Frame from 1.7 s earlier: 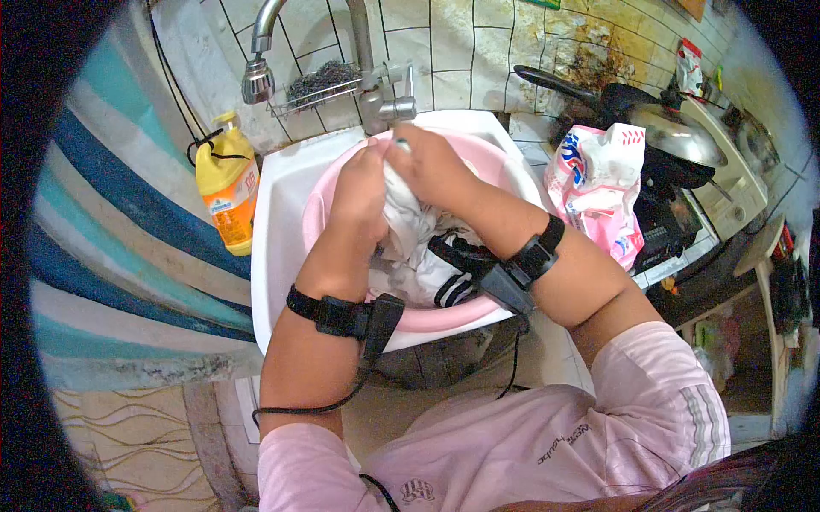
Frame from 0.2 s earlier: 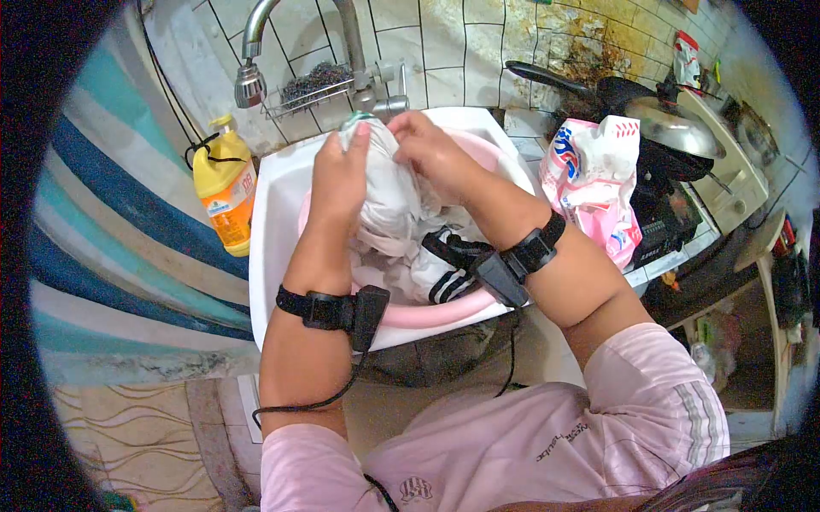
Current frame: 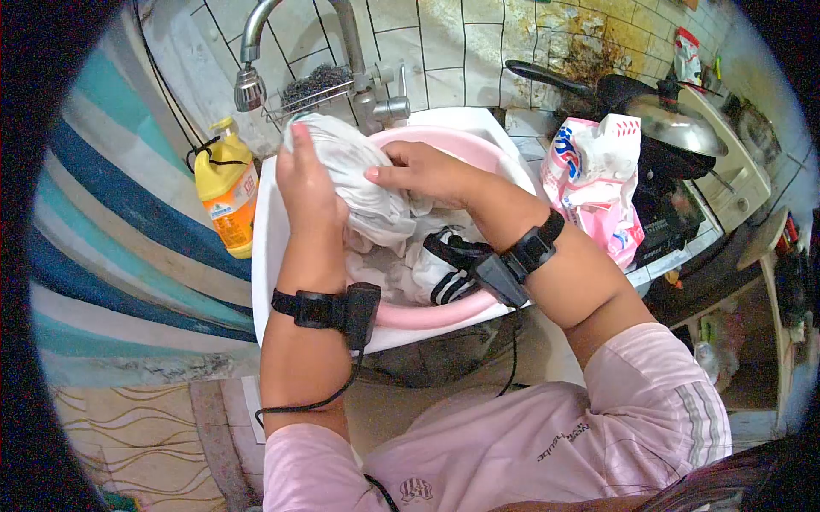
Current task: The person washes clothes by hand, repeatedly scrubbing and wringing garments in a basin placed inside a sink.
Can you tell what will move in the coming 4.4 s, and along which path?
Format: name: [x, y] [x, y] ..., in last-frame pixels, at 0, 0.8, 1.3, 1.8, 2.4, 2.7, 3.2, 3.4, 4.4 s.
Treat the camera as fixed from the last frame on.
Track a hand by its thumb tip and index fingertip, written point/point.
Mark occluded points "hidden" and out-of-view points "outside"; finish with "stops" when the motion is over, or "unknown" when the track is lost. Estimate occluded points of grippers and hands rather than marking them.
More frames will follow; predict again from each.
white garment with green trim: [365, 186] [407, 208] [405, 218] [407, 213] [402, 206] [402, 209] [411, 213] [402, 228] [390, 203]
left hand: [296, 120]/[318, 119] [376, 138]/[390, 144] [382, 137]/[405, 144] [379, 143]/[405, 152] [356, 134]/[385, 136] [367, 133]/[398, 137] [385, 137]/[412, 142] [372, 137]/[395, 145] [343, 135]/[330, 135]
right hand: [370, 173]/[372, 167] [380, 139]/[391, 139] [386, 136]/[392, 150] [385, 128]/[396, 140] [387, 129]/[394, 146] [382, 140]/[389, 143] [394, 127]/[402, 134] [375, 144]/[382, 153] [385, 177]/[373, 171]

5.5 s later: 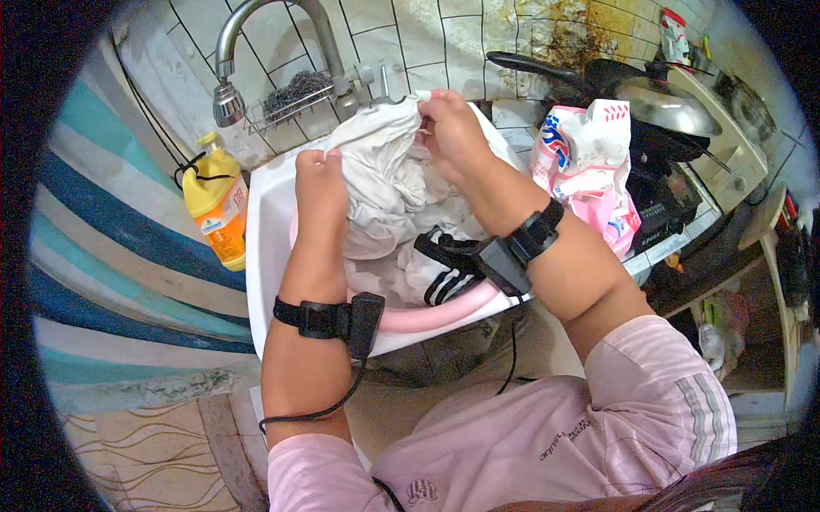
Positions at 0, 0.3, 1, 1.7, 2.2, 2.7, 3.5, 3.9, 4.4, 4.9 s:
white garment with green trim: [382, 186] [379, 190] [383, 188] [389, 211] [392, 224] [390, 212] [374, 194] [364, 198] [373, 205] [381, 215]
left hand: [336, 147]/[330, 154] [331, 142]/[331, 136] [338, 129]/[358, 125] [358, 137]/[387, 142] [363, 146]/[386, 147] [360, 144]/[382, 148] [309, 141]/[337, 132] [292, 145]/[311, 138] [318, 130]/[333, 130] [334, 134]/[344, 134]
right hand: [419, 100]/[419, 93] [376, 137]/[378, 130] [377, 125]/[381, 121] [363, 136]/[370, 142] [365, 149]/[375, 155] [370, 132]/[379, 139] [365, 155]/[372, 126] [371, 175]/[369, 161] [355, 160]/[355, 139] [348, 160]/[355, 154]

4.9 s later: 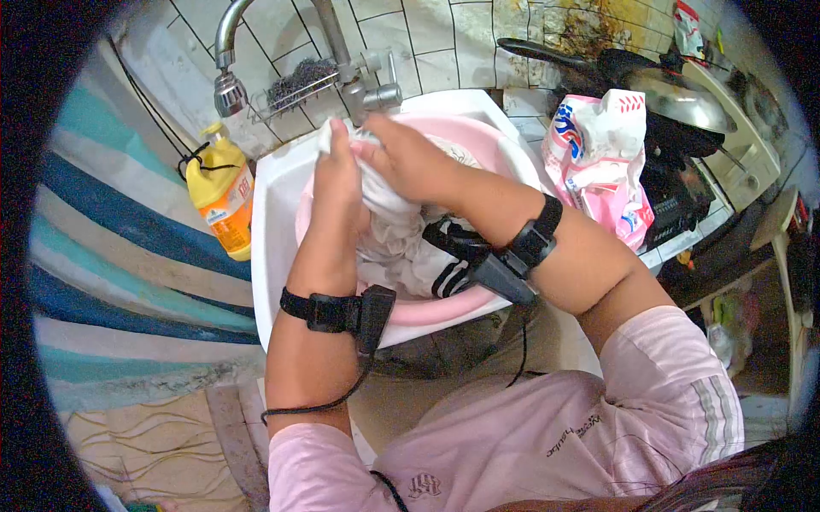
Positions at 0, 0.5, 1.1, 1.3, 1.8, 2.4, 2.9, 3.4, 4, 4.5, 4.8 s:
white garment with green trim: [387, 205] [400, 197] [403, 191] [386, 189] [395, 171] [392, 164] [379, 190] [390, 210] [378, 170] [379, 201] [398, 190]
left hand: [339, 122]/[350, 121] [356, 123]/[382, 129] [393, 126]/[402, 122] [343, 126]/[348, 121] [341, 121]/[347, 121] [397, 218]/[400, 189] [350, 178]/[356, 184] [383, 167]/[390, 160] [346, 116]/[353, 109] [335, 132]/[356, 129] [370, 126]/[394, 130]
right hand: [352, 149]/[360, 142] [372, 129]/[385, 131] [393, 113]/[396, 124] [385, 104]/[386, 126] [400, 112]/[409, 97] [411, 108]/[400, 99] [427, 203]/[415, 208] [413, 207]/[399, 201] [384, 121]/[382, 98] [359, 162]/[361, 148] [381, 121]/[387, 121]

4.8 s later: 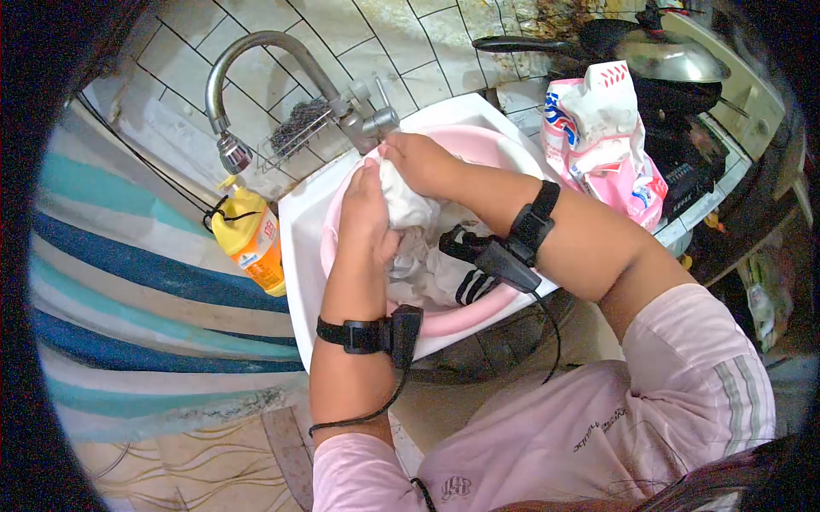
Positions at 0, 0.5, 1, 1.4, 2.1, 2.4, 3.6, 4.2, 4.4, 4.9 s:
white garment with green trim: [407, 211] [406, 216] [407, 217] [401, 206] [408, 232] [408, 222] [400, 202] [391, 203] [396, 211] [396, 209]
left hand: [367, 157]/[392, 155] [369, 158]/[394, 157] [364, 153]/[384, 152] [364, 158]/[379, 158] [369, 155]/[396, 153] [369, 154]/[395, 148] [358, 162]/[361, 151] [359, 171]/[358, 155] [359, 163]/[376, 149] [349, 162]/[356, 158]
right hand: [377, 149]/[385, 147] [376, 151]/[383, 157] [373, 155]/[380, 156] [376, 148]/[371, 136] [365, 164]/[379, 169] [375, 150]/[385, 157] [376, 147]/[380, 141] [379, 157]/[369, 134] [365, 162]/[363, 148] [373, 165]/[379, 155]

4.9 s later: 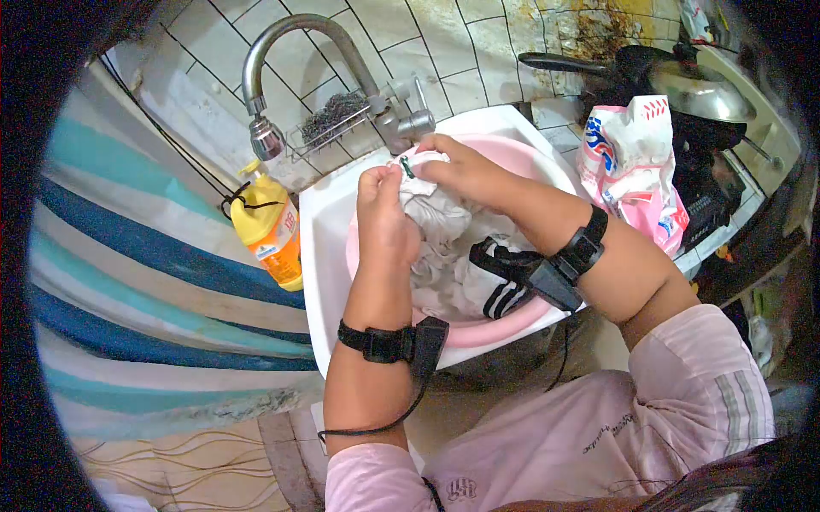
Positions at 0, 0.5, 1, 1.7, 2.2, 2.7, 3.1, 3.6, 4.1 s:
white garment with green trim: [433, 215] [443, 219] [455, 222] [445, 226] [438, 231] [445, 227] [447, 224] [446, 219] [433, 215]
left hand: [390, 162]/[396, 159] [406, 158]/[429, 151] [413, 163]/[438, 167] [403, 162]/[430, 164] [394, 162]/[424, 163] [399, 167]/[419, 169] [409, 172]/[423, 172] [406, 160]/[427, 169] [370, 166]/[380, 160]
right hand: [415, 168]/[419, 158] [416, 159]/[417, 148] [425, 150]/[431, 149] [416, 162]/[424, 160] [406, 178]/[411, 169] [417, 170]/[426, 166] [418, 171]/[426, 168] [425, 142]/[431, 145] [418, 164]/[422, 152]

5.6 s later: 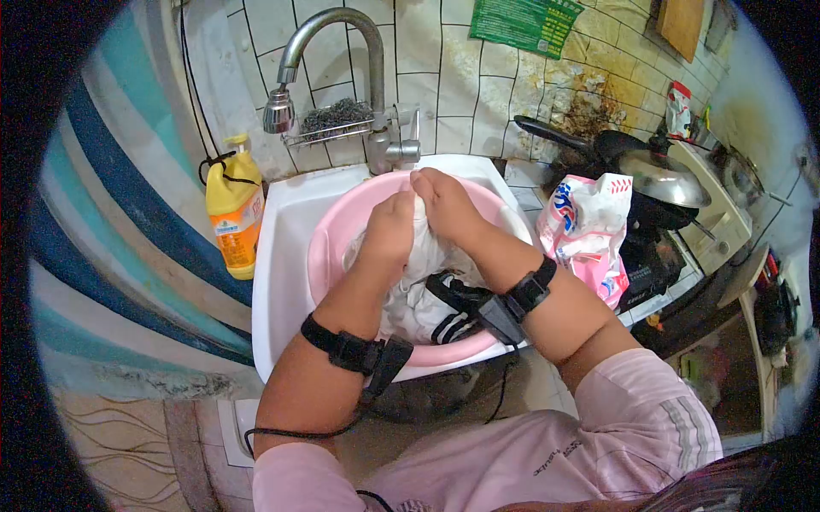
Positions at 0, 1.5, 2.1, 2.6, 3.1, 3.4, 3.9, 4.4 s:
white garment with green trim: [423, 250] [418, 235] [420, 224] [415, 231] [415, 245] [420, 244] [423, 228] [380, 220]
left hand: [403, 180]/[415, 193] [399, 183]/[409, 175] [403, 183]/[399, 175] [398, 177]/[397, 176] [390, 186]/[404, 187] [399, 181]/[411, 182] [423, 206]/[417, 202] [339, 166]/[351, 155]
right hand: [416, 169]/[416, 183] [430, 161]/[429, 173] [447, 153]/[434, 160] [409, 179]/[411, 175] [402, 186]/[408, 186] [412, 180]/[414, 182] [436, 155]/[429, 163] [402, 217]/[395, 195]

